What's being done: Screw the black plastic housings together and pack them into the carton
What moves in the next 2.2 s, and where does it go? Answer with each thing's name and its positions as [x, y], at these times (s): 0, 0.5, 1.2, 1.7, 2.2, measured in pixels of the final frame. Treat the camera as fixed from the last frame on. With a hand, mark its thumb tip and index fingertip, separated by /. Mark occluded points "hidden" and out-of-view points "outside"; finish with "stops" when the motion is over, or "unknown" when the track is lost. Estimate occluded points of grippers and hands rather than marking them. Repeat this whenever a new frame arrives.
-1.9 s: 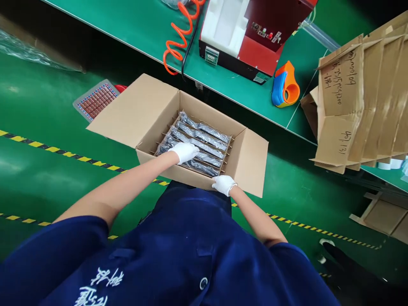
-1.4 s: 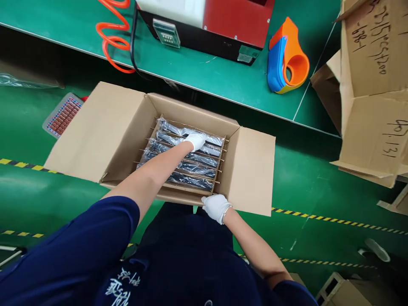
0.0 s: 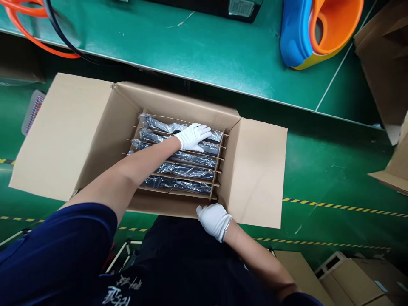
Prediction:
left hand: [205, 147]/[211, 132] [202, 148]/[211, 134] [196, 161]/[208, 150] [191, 176]/[204, 165] [191, 173]/[203, 162]

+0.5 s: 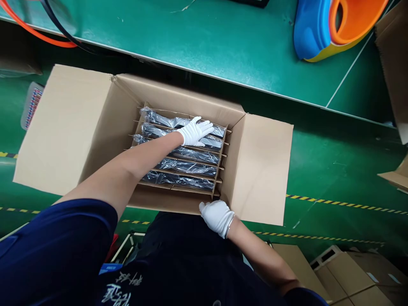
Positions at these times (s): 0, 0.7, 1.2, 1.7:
left hand: [204, 144]/[214, 130] [198, 157]/[210, 146] [193, 173]/[207, 161] [193, 169]/[206, 159]

